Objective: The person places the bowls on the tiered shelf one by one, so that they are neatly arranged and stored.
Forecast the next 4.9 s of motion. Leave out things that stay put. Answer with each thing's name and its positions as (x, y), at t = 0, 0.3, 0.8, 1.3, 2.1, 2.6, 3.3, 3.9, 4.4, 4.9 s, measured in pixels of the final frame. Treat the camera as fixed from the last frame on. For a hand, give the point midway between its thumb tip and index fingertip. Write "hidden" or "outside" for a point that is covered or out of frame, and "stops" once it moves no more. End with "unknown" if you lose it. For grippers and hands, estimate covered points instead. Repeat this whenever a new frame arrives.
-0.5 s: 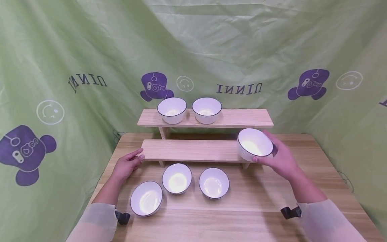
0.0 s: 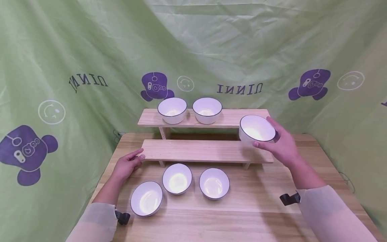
large white bowl with dark rim: (257, 131) (257, 125) (254, 117) (249, 112) (244, 111) stops
right hand: (263, 131) (263, 124) (261, 116) (255, 111) (250, 108) (253, 109) (258, 111) (262, 119) (259, 129) (254, 139)

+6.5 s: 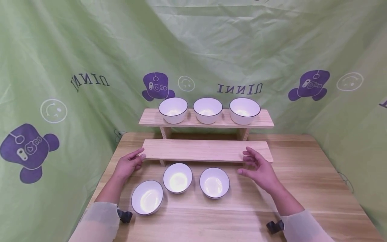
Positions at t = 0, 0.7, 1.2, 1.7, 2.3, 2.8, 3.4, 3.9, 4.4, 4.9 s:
small white bowl with dark rim: (215, 183) (215, 183) (215, 183) (215, 183) (215, 182) (216, 183) (223, 177) (230, 169) (235, 161) (240, 153)
right hand: (244, 159) (234, 171) (226, 179) (221, 183) (218, 184) (218, 184) (226, 178) (232, 169) (238, 161) (243, 152)

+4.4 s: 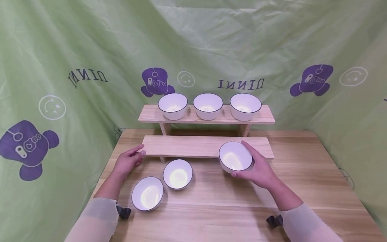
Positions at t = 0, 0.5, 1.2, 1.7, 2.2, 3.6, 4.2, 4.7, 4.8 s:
small white bowl with dark rim: (235, 158) (241, 150) (244, 145) stops
left hand: (143, 149) (142, 149) (143, 149) (143, 149) (143, 148) (143, 148) (139, 150) (138, 161) (140, 165)
right hand: (239, 158) (244, 149) (248, 145) (248, 143) (249, 144) (266, 146) (266, 146) unknown

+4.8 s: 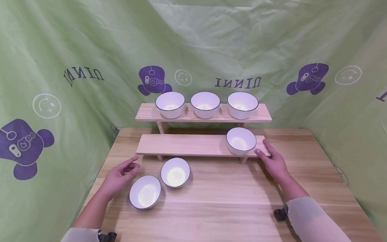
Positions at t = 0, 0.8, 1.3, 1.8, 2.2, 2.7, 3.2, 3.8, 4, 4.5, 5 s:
small white bowl with dark rim: (145, 192) (145, 192) (146, 191) (143, 184) (144, 172) (151, 159) (161, 152) (172, 147) (176, 146) (186, 143) (193, 141)
left hand: (137, 164) (143, 193) (143, 194) (141, 185) (142, 173) (149, 159) (160, 152) (170, 146) (174, 145) (184, 141) (192, 139)

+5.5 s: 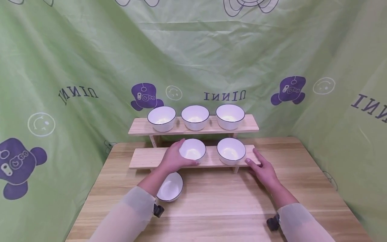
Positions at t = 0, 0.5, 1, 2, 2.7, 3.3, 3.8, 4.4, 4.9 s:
left hand: (190, 150) (194, 150) (193, 150) (182, 156) (168, 168) (165, 181) (164, 185) stops

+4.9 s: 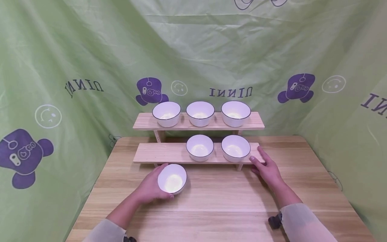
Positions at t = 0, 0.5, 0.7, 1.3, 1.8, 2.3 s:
small white bowl with dark rim: (172, 179) (169, 172) (168, 169) (167, 161) (167, 153) (167, 149)
left hand: (170, 181) (167, 173) (167, 170) (165, 161) (165, 151) (165, 148)

